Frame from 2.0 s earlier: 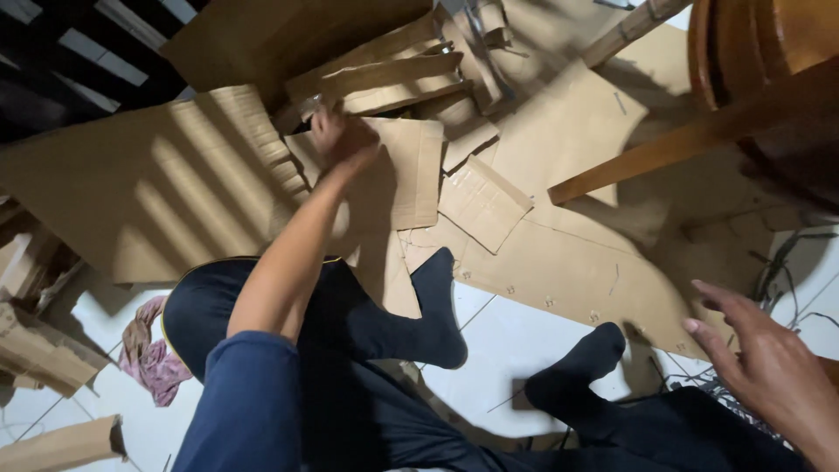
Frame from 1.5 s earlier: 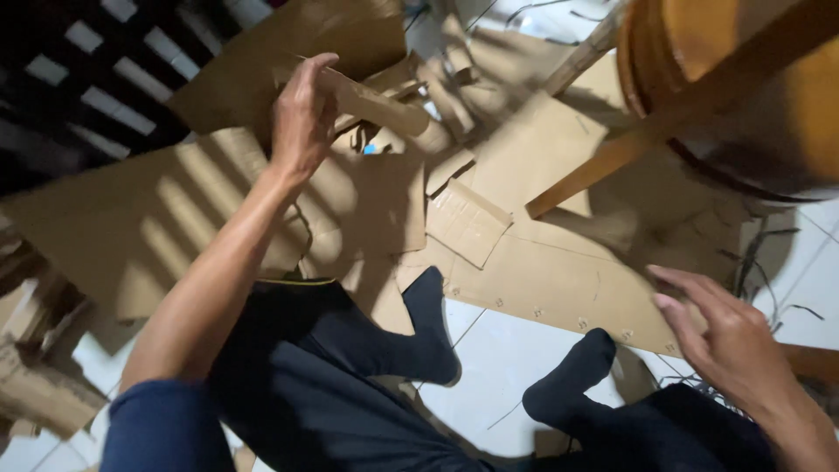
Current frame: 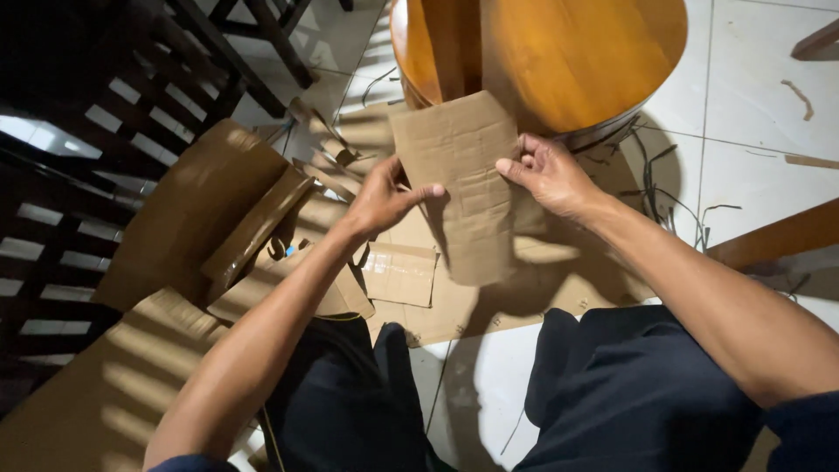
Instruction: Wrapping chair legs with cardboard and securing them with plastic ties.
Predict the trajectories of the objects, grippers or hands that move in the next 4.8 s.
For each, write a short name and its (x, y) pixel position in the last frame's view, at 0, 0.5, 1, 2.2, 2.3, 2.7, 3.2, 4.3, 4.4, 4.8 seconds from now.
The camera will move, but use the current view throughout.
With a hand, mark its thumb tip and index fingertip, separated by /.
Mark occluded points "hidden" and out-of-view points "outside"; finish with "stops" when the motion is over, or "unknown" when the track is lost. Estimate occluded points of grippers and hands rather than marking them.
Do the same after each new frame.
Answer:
creased brown cardboard piece: (461, 186) (449, 233) (446, 233) (437, 250) (435, 248) (427, 270) (319, 222) (342, 319) stops
long folded cardboard piece: (258, 226) (258, 226) (258, 226) (258, 226) (258, 226) (258, 226) (258, 226) (258, 226) (263, 202) (261, 155)
left hand: (444, 195)/(430, 169) (417, 228)/(408, 226) (401, 229)/(408, 229) (407, 248)/(412, 236) (407, 246)/(411, 217) (381, 248)/(378, 238) (272, 242)/(271, 233) (283, 240)/(267, 244) (272, 240)/(259, 247) (242, 201)/(232, 183)
right hand: (491, 170)/(500, 164) (489, 229)/(494, 225) (491, 229)/(490, 226) (471, 233)/(463, 225) (468, 234)/(453, 227) (417, 246)/(400, 240) (430, 251)/(419, 222) (575, 267)/(565, 232) (574, 266)/(568, 234) (523, 247)/(519, 233)

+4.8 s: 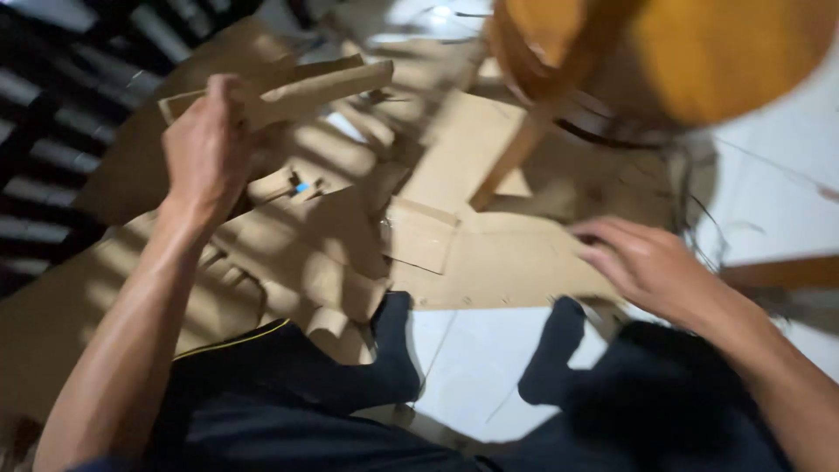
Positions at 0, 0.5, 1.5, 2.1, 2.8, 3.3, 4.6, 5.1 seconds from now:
long folded cardboard piece: (291, 96) (567, 238) (556, 161) (554, 168) (533, 169) (529, 153) (559, 157) (554, 165)
left hand: (245, 131)/(234, 105) (486, 226)/(509, 196) (503, 131)/(504, 108) (550, 149)/(528, 104) (545, 150)/(527, 114) (544, 141)/(534, 118) (564, 169)/(542, 149) (553, 177)/(531, 156)
right hand: (588, 258)/(583, 237) (505, 237)/(498, 220) (536, 165)/(538, 170) (529, 166)/(541, 161) (492, 151)/(529, 132) (501, 153)/(531, 133) (479, 190)/(502, 184) (484, 182)/(514, 165)

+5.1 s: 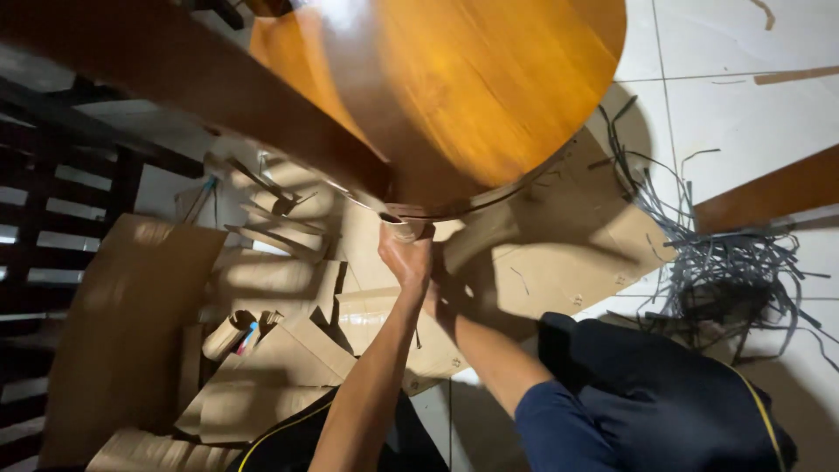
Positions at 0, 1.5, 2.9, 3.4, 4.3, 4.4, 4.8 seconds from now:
long folded cardboard piece: (405, 235) (384, 234) (389, 234) (379, 241) (386, 227) (390, 222) (385, 212)
gray plastic tie: hidden (659, 216) (436, 198) (378, 239) (362, 207) (341, 205) (343, 202)
left hand: (433, 225)/(405, 216) (401, 217)/(383, 209) (402, 227)/(382, 219) (389, 234)/(377, 221) (350, 211)/(364, 197) (343, 205)/(355, 194) (353, 202)/(363, 204)
right hand: (390, 248)/(407, 221) (651, 233)/(650, 228) (448, 208)/(467, 205) (363, 247)/(405, 230) (375, 224)/(391, 223) (369, 226)/(391, 220) (370, 227)/(407, 218)

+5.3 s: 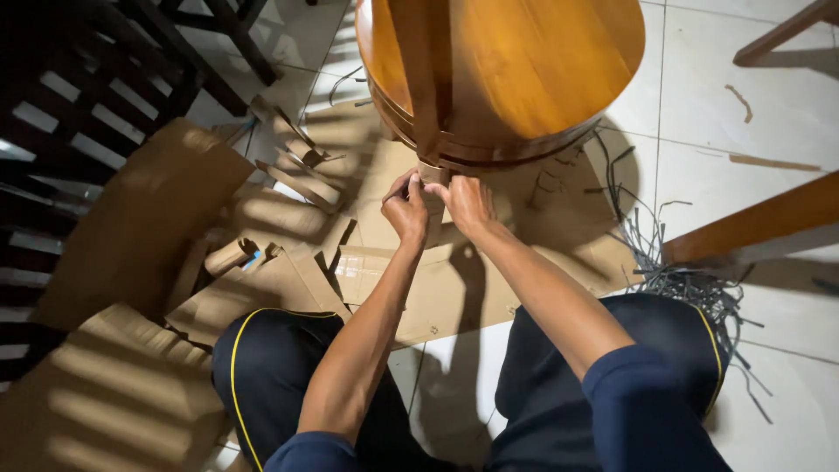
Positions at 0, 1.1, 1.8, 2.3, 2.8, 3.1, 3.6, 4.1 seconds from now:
gray plastic tie: (419, 185) (435, 204) (432, 198) (428, 198) (428, 190) (425, 196) (427, 188) (425, 187)
left hand: (416, 177)/(416, 169) (421, 214)/(421, 212) (433, 226)/(433, 226) (422, 213)/(425, 207) (437, 187)/(441, 183) (426, 192)/(429, 195) (419, 198)/(421, 199) (416, 195)/(416, 198)
right hand: (431, 190)/(452, 197) (443, 215)/(433, 219) (435, 204)/(428, 205) (439, 197)/(436, 200) (432, 204)/(430, 207) (421, 209)/(421, 211) (451, 200)/(446, 199) (439, 200)/(433, 195)

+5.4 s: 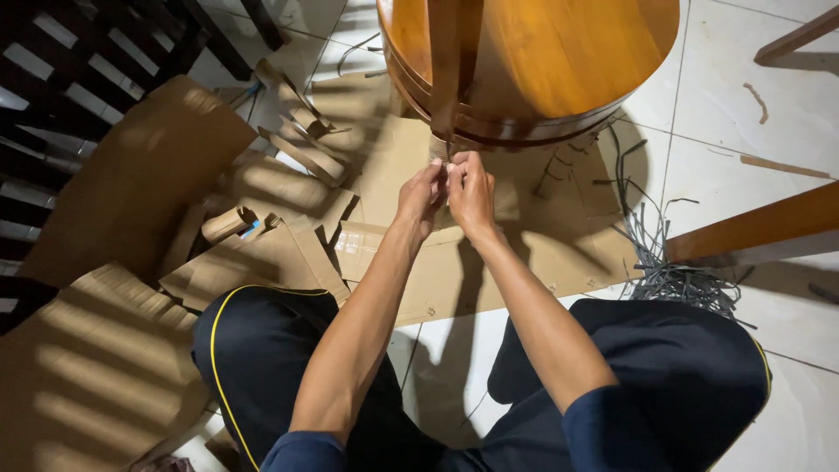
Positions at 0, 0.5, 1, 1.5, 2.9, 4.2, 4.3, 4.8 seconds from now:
gray plastic tie: (446, 160) (438, 168) (438, 161) (441, 170) (448, 169) (452, 176) (453, 175) (459, 175)
left hand: (438, 163)/(442, 167) (441, 180)/(437, 179) (419, 162)/(413, 168) (415, 165)/(416, 171) (447, 174)/(437, 179) (451, 173)/(448, 172) (450, 173)/(448, 171) (450, 179)/(446, 177)
right hand: (453, 168)/(452, 163) (450, 174)/(443, 172) (472, 166)/(471, 174) (472, 179)/(459, 189) (468, 176)/(459, 188) (455, 186)/(453, 183) (456, 183)/(453, 178) (463, 173)/(461, 179)

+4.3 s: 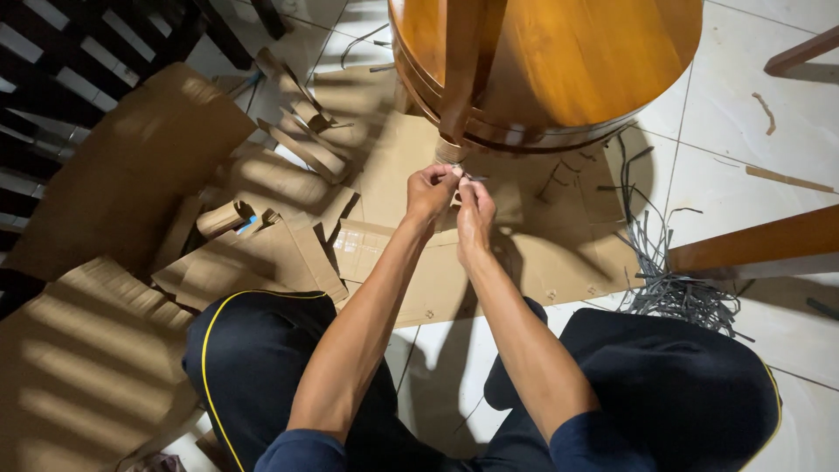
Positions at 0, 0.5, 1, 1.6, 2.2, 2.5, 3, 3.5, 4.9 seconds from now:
left hand: (460, 172)/(457, 170) (459, 178)/(455, 175) (459, 177)/(455, 172) (458, 175)/(455, 171) (447, 173)/(452, 173) (460, 184)/(460, 186) (442, 184)/(444, 183) (440, 171)/(436, 172) (452, 180)/(448, 173)
right hand: (465, 182)/(463, 177) (473, 172)/(471, 178) (469, 180)/(484, 173) (469, 190)/(477, 176) (475, 187)/(474, 185) (483, 183)/(484, 182) (474, 183)/(465, 189) (472, 181)/(465, 179) (458, 180)/(460, 177)

